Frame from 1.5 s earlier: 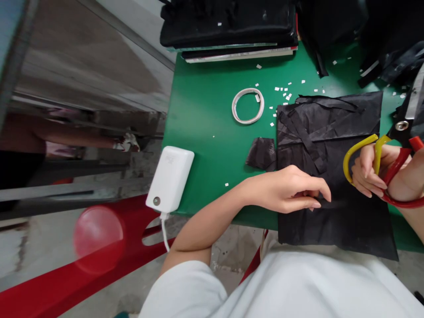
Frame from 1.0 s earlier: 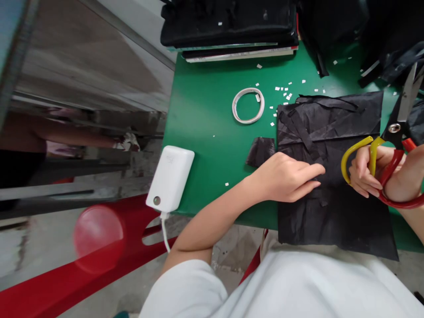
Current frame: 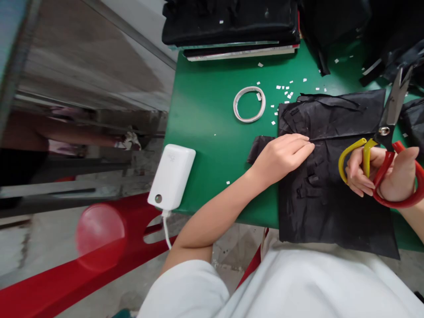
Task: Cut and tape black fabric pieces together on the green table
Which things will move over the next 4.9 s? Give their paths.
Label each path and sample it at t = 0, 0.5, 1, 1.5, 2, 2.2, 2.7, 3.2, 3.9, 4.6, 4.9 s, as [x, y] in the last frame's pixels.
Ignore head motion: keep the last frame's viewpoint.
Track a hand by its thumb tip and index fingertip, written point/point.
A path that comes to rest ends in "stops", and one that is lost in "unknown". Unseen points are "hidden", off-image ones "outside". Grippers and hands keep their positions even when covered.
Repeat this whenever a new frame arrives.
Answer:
scissors with red and yellow handles: [383, 135] [376, 142] [369, 153] [392, 133] [408, 122] [409, 121] [389, 129] [376, 139] [370, 162] [371, 154] [385, 142]
black fabric strip: [313, 145] [313, 146] [321, 160] [329, 154] [346, 150] [346, 150] [340, 161] [354, 173] [347, 194] [333, 160] [312, 138]
left hand: [308, 150]/[312, 149] [309, 140]/[311, 138] [321, 151]/[318, 162] [306, 131]/[319, 158] [326, 154]/[322, 156] [326, 152]/[316, 146] [321, 158]/[317, 167] [337, 176]/[323, 173] [342, 189]/[326, 185] [330, 166]/[311, 161] [310, 132]/[293, 142]
right hand: outside/[354, 181] [381, 162]/[331, 166] [328, 172]/[325, 164] [349, 157]/[353, 159] [378, 146]/[376, 152] [387, 141]/[384, 153] [362, 154]/[368, 171] [349, 170]/[351, 179] [336, 183]/[335, 191] [339, 176]/[325, 175] [358, 175]/[328, 150]

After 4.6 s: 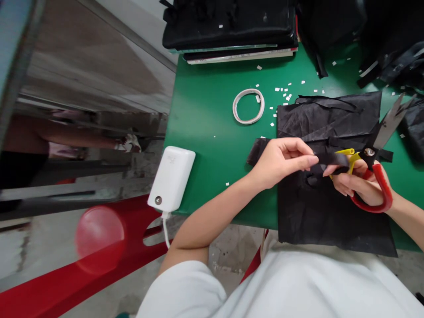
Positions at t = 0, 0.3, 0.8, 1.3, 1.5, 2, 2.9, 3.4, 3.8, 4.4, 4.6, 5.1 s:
scissors with red and yellow handles: [368, 155] [381, 143] [346, 158] [344, 163] [356, 153] [361, 154] [374, 131] [359, 138] [365, 136] [382, 130] [374, 134] [374, 131]
black fabric strip: [331, 161] [310, 140] [298, 116] [314, 134] [325, 137] [326, 134] [318, 193] [315, 192] [315, 192] hidden hidden hidden
black fabric strip: [358, 145] [358, 145] [358, 145] [358, 145] [358, 145] [358, 145] [358, 145] [343, 145] [341, 152] [336, 171] [333, 169] [329, 164]
left hand: [328, 167]/[310, 162] [308, 134]/[291, 144] [289, 119]/[278, 129] [304, 148]/[289, 149] [314, 160]/[296, 157] [314, 151]/[298, 150] [322, 219]/[324, 202] [316, 179]/[316, 179] [316, 162]/[321, 155] [330, 187]/[343, 161] [328, 177]/[337, 164] [320, 162]/[324, 162]
right hand: [337, 177]/[324, 176] [355, 176]/[326, 152] [396, 160]/[316, 198] [406, 147]/[320, 216] [422, 138]/[328, 208] outside/[341, 206] [359, 144]/[404, 150] [354, 151]/[378, 154] unknown

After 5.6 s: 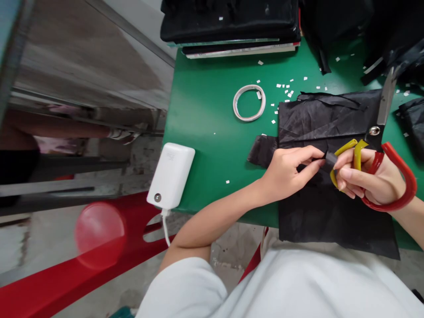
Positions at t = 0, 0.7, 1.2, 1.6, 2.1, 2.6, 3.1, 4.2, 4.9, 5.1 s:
scissors with red and yellow handles: [374, 135] [387, 143] [399, 128] [398, 128] [393, 132] [385, 130] [353, 155] [359, 152] [400, 124] [400, 124]
black fabric strip: [331, 160] [335, 161] [342, 154] [341, 158] [338, 156] [330, 150] [306, 117] [327, 133] [323, 175] [324, 176]
left hand: [322, 162]/[324, 165] [324, 161]/[326, 167] [326, 164]/[331, 166] [325, 166]/[331, 164] [337, 178]/[331, 170] [326, 159]/[315, 158] [310, 132]/[297, 132] [317, 147]/[308, 142] [316, 171]/[315, 176] [314, 173]/[317, 177]
right hand: [335, 170]/[335, 168] [337, 165]/[340, 169] [351, 150]/[355, 155] [348, 146]/[358, 152] [345, 146]/[353, 152] [352, 149]/[349, 160] [409, 156]/[342, 196] outside/[366, 210] outside/[364, 175] outside/[357, 169]

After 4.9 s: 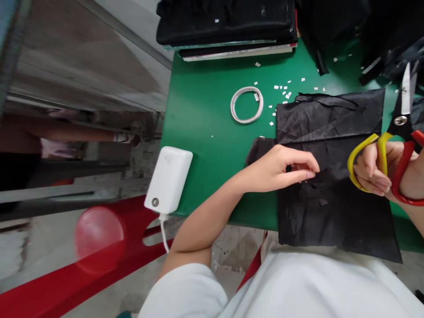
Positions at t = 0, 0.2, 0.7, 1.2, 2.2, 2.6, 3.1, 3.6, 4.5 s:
scissors with red and yellow handles: [399, 125] [400, 125] [399, 128] [380, 135] [385, 135] [385, 146] [404, 129] [403, 130] [407, 129]
long tapered black fabric strip: [327, 99] [327, 99] [327, 99] [336, 101] [351, 151] [348, 165] [352, 160] [373, 167] [356, 159]
left hand: [315, 174]/[314, 178] [313, 175]/[316, 179] [317, 157]/[312, 145] [327, 136]/[331, 113] [342, 170]/[350, 141] [347, 186]/[362, 153] [336, 163]/[341, 161] [341, 171]/[343, 170] [330, 159]/[334, 160]
right hand: outside/[364, 178] outside/[357, 171] outside/[360, 175] [388, 145]/[345, 172] [340, 155]/[345, 158] [338, 169]/[350, 178] [365, 156]/[368, 170] [367, 158]/[371, 173] [368, 156]/[367, 171]

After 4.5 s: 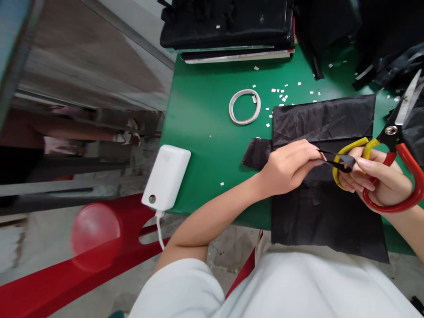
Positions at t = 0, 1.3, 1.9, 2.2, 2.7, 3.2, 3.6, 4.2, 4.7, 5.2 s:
scissors with red and yellow handles: [390, 134] [383, 129] [357, 137] [343, 135] [338, 136] stops
white tape roll: [244, 107] [244, 107] [244, 107] [244, 107] [244, 107] [244, 107] [244, 107] [245, 88] [277, 99] [273, 93]
long tapered black fabric strip: [337, 161] [228, 73] [228, 73] [228, 73] [228, 73] [228, 73] [228, 73] [228, 73] [259, 81] [270, 80]
left hand: [320, 161]/[324, 162] [310, 183]/[309, 170] [307, 176]/[307, 171] [307, 173]/[303, 173] [314, 165]/[310, 173] [313, 158]/[309, 164] [277, 114]/[274, 112] [253, 99]/[251, 94] [277, 108]/[277, 102] [275, 100]/[270, 105]
right hand: [354, 159]/[354, 172] [346, 150]/[347, 161] [348, 148]/[364, 155] [350, 146]/[352, 134] [351, 146]/[347, 140] [331, 161]/[332, 164] [328, 163]/[331, 169] [326, 165]/[327, 155] [327, 163]/[325, 150] [329, 162]/[327, 149]

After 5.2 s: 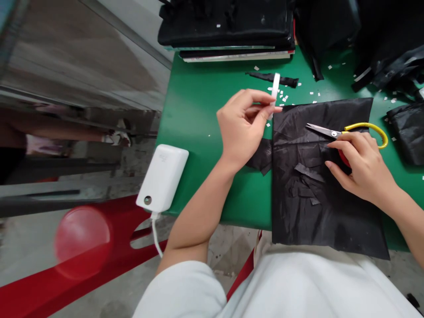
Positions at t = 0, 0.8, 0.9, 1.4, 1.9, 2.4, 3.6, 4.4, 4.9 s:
scissors with red and yellow handles: [337, 135] [338, 135] [338, 135] [344, 132] [352, 131] [335, 145] [336, 146] [345, 130] [343, 130]
white tape roll: [275, 93] [260, 96] [263, 98] [293, 124] [293, 126] [297, 130] [299, 129] [285, 123] [283, 125]
left hand: [277, 100]/[271, 104] [269, 98]/[259, 89] [275, 101]/[264, 93] [308, 142]/[303, 129] [308, 142]/[302, 127] [311, 148]/[306, 132] [311, 148]/[306, 141] [294, 137]/[300, 135] [301, 140]/[306, 146]
right hand: [329, 161]/[327, 148] [358, 148]/[352, 137] [358, 148]/[354, 136] [355, 151]/[358, 135] [346, 151]/[360, 135] [338, 156]/[344, 143] [340, 153]/[348, 148] [353, 143]/[357, 131] [322, 163]/[318, 155]

